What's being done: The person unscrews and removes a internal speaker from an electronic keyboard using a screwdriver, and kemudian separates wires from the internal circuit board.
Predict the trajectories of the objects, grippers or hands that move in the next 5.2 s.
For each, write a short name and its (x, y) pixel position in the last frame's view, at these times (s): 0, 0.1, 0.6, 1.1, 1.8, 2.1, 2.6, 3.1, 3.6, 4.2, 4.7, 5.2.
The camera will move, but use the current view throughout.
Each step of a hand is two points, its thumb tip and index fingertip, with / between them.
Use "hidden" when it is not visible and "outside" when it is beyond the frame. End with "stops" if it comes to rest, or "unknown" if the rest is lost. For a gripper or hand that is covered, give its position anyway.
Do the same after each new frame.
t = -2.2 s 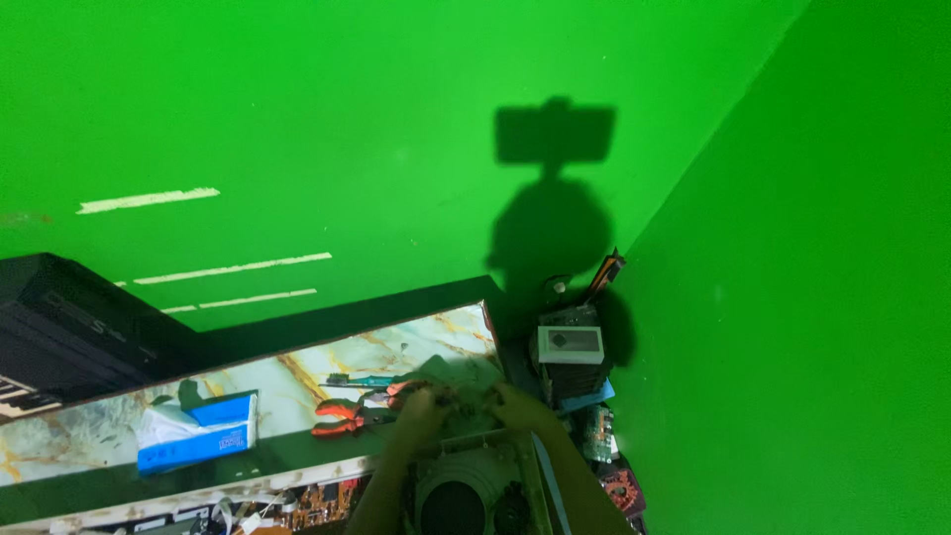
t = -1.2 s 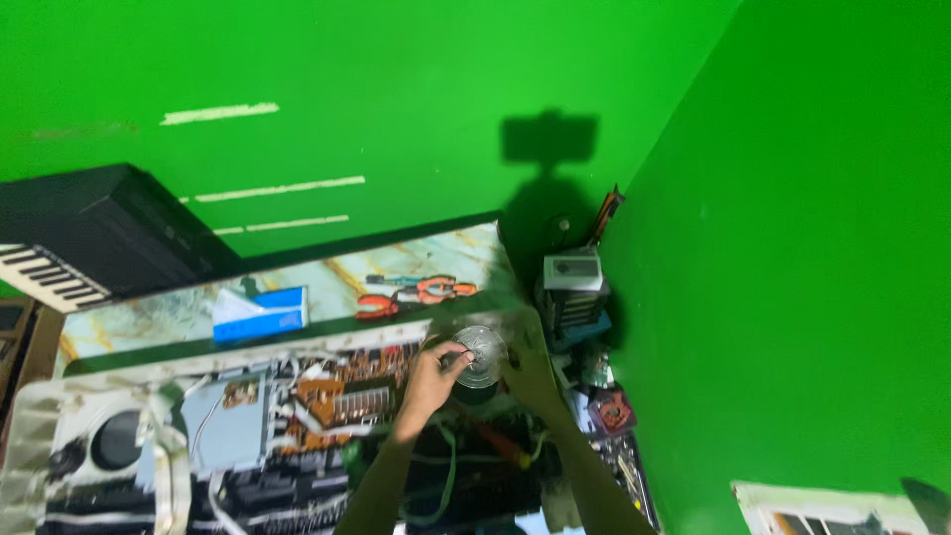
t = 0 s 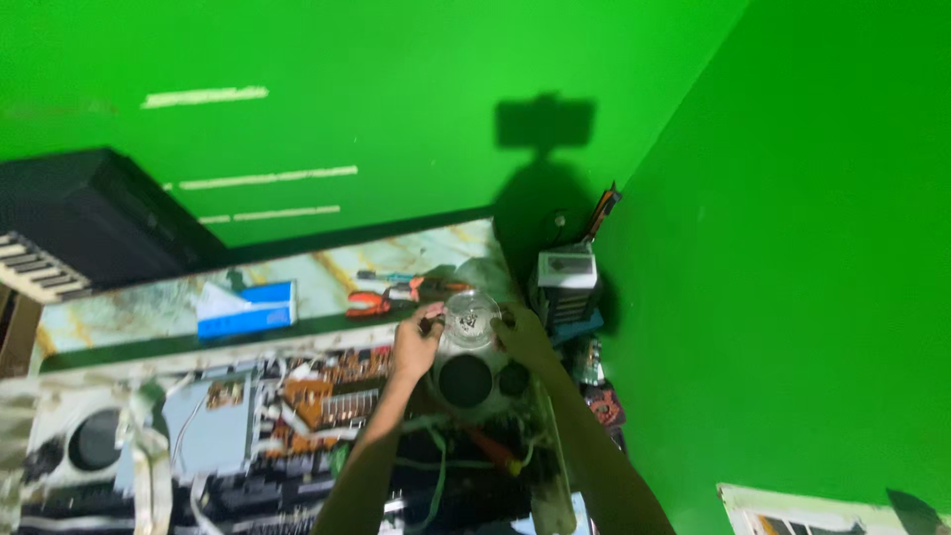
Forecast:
clear plastic cup of screws: (470, 320) (478, 309) (485, 293) (484, 298) (495, 292) stops
red screwdriver with yellow cap: (490, 447) (490, 447) (490, 447) (490, 447) (490, 447) (490, 447) (460, 429) (483, 427) (502, 435) (505, 444) (508, 437) (517, 427)
left hand: (440, 325)/(440, 306) (449, 312)/(449, 294) (458, 303)/(455, 289) (461, 309)/(454, 297) (457, 313)/(452, 304) (455, 378)/(452, 368) (433, 450)/(430, 437) (441, 475)/(448, 447) (465, 479)/(460, 458) (408, 460)/(403, 443) (463, 448)/(461, 431) (459, 444)/(461, 440)
right hand: (493, 324)/(493, 311) (497, 307)/(497, 296) (504, 292)/(503, 290) (501, 306)/(504, 301) (502, 307)/(504, 297) (500, 370)/(501, 355) (474, 449)/(475, 422) (501, 439)/(503, 426) (521, 455)/(521, 434) (519, 456)/(518, 437) (521, 447)/(523, 433) (531, 439)/(535, 428)

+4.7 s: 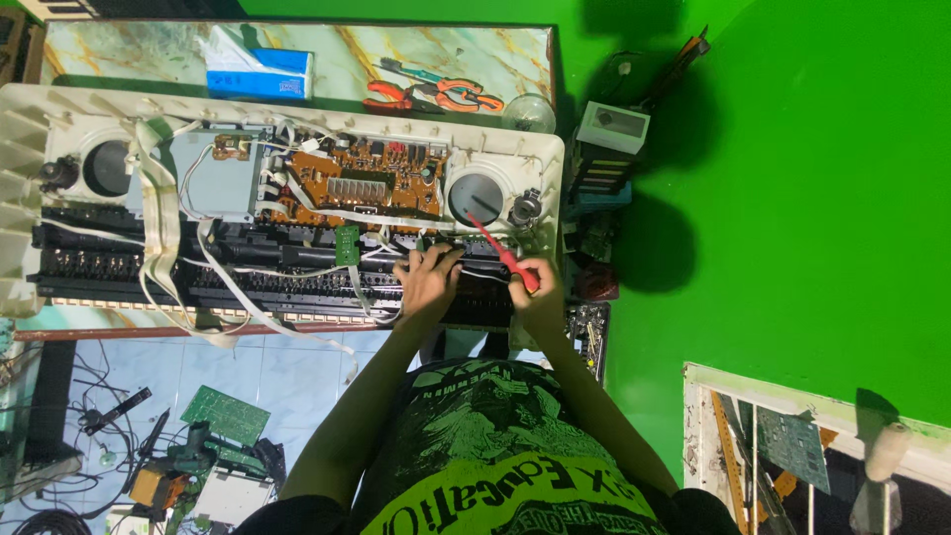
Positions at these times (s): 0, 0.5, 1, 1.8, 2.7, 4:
red screwdriver with yellow cap: (505, 256) (517, 248) (542, 252) (566, 261) (482, 271) (340, 281)
left hand: (458, 267)/(460, 252) (456, 263)/(458, 261) (504, 326)/(513, 263) (522, 318)/(526, 260) (415, 295)/(400, 280) (333, 283)/(325, 269)
right hand: (515, 277)/(521, 264) (527, 271)/(533, 262) (546, 275)/(557, 265) (564, 285)/(573, 278) (486, 276)/(493, 248) (380, 292)/(377, 265)

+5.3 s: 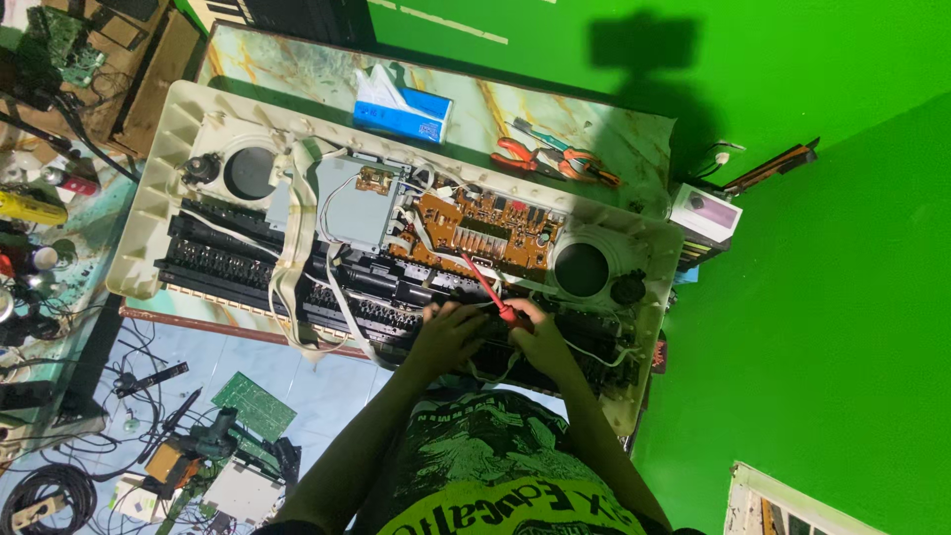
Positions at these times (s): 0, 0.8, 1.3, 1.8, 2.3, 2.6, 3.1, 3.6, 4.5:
red screwdriver with yellow cap: (495, 299) (422, 292) (358, 286) (365, 259) (380, 249) (329, 279) (342, 244) (399, 236) (364, 226)
wide white ribbon cable bundle: (297, 238) (297, 238) (320, 230) (326, 229) (332, 218) (310, 219) (316, 211) (351, 213) (341, 227)
left hand: (482, 342)/(484, 317) (357, 307)/(349, 298) (328, 304)/(296, 276) (354, 298)/(360, 285) (340, 283)/(329, 267) (326, 270)/(328, 256) (331, 273)/(344, 255) (368, 288)/(383, 251) (298, 236)/(279, 212)
right hand: (514, 334)/(504, 308) (415, 318)/(424, 312) (349, 307)/(353, 289) (343, 289)/(359, 281) (370, 272)/(381, 269) (328, 303)/(328, 296) (329, 267)/(341, 264) (377, 253)/(397, 244) (358, 261)/(381, 236)

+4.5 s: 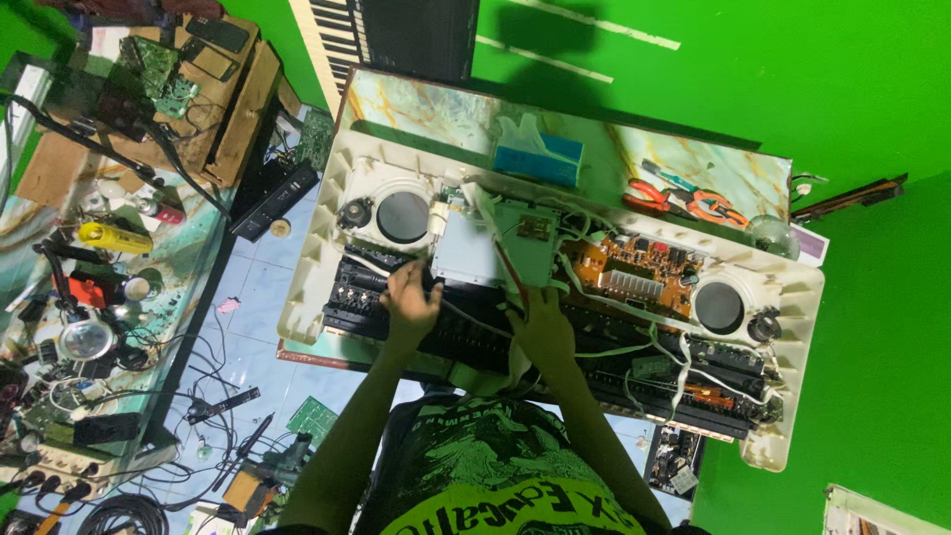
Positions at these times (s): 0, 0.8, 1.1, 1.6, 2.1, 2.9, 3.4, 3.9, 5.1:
red screwdriver with yellow cap: (514, 278) (517, 275) (514, 272) (512, 276) (469, 283) (405, 280) (404, 291) (405, 288) (397, 268)
left hand: (441, 283)/(423, 258) (435, 266)/(432, 252) (441, 262)/(435, 245) (447, 288)/(430, 269) (407, 291)/(405, 280) (376, 276)/(378, 257) (381, 277)/(378, 259) (384, 278)/(379, 265) (370, 266)/(371, 255)
right hand: (508, 313)/(530, 288) (511, 309)/(531, 285) (510, 306)/(527, 281) (500, 316)/(523, 294) (461, 314)/(478, 299) (407, 307)/(418, 286) (400, 307)/(413, 284) (400, 301)/(410, 278) (386, 271)/(401, 252)

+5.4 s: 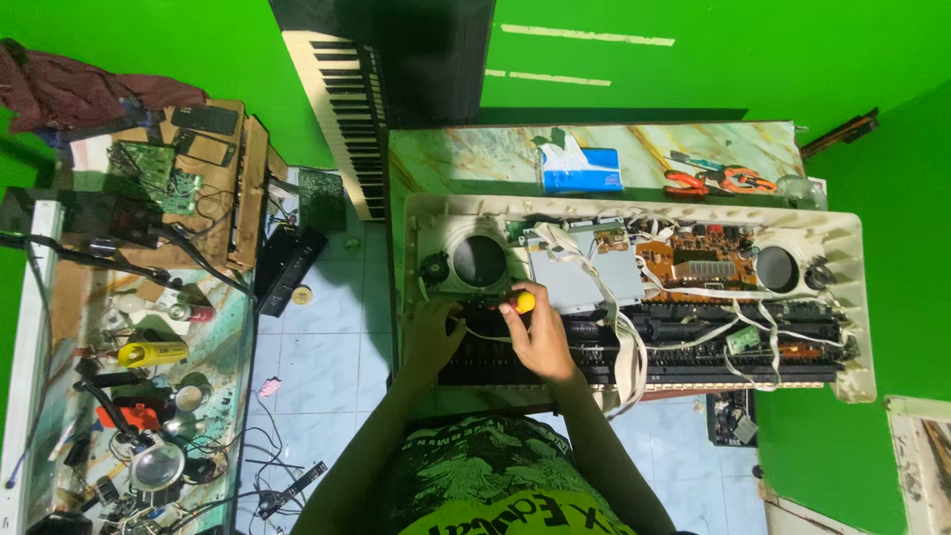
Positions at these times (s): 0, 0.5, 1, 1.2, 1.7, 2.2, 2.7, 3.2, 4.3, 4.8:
red screwdriver with yellow cap: (514, 302) (513, 302) (514, 302) (513, 301) (512, 300) (494, 310) (489, 312) (493, 305) (484, 312) (497, 307)
left hand: (462, 323)/(457, 308) (463, 321)/(457, 304) (457, 322)/(453, 309) (456, 321)/(453, 310) (454, 318)/(455, 309) (463, 320)/(461, 307) (472, 323)/(473, 297) (475, 320)/(474, 304) (486, 321)/(490, 307) (494, 320)/(502, 296)
right hand: (504, 307)/(518, 284) (510, 307)/(518, 288) (508, 304)/(518, 285) (507, 304)/(517, 284) (505, 303)/(516, 285) (485, 318)/(491, 298) (484, 328)/(485, 300) (484, 302)/(505, 286) (511, 318)/(502, 304) (530, 313)/(514, 262)

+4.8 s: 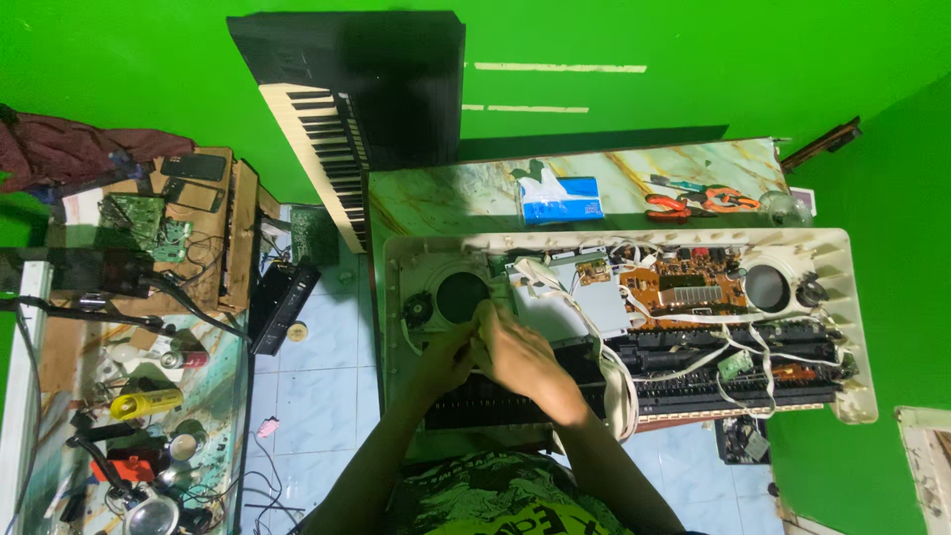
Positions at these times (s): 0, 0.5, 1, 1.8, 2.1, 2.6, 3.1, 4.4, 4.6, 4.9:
red screwdriver with yellow cap: (475, 339) (466, 344) (469, 344) (457, 341) (456, 344) (461, 333) (454, 338) (453, 337) (459, 326) (447, 326)
left hand: (475, 351)/(482, 326) (473, 349)/(474, 335) (475, 351)/(473, 330) (464, 346)/(465, 329) (469, 350)/(469, 328) (468, 348)/(468, 328) (454, 342)/(455, 326) (462, 335)/(463, 323) (464, 337)/(462, 318) (467, 342)/(464, 327)
right hand: (509, 343)/(490, 293) (501, 349)/(491, 338) (469, 336)/(466, 307) (463, 338)/(472, 345) (458, 344)/(461, 328) (458, 326)/(471, 317) (457, 344)/(456, 316) (457, 337)/(447, 303) (453, 336)/(434, 305) (446, 347)/(438, 304)

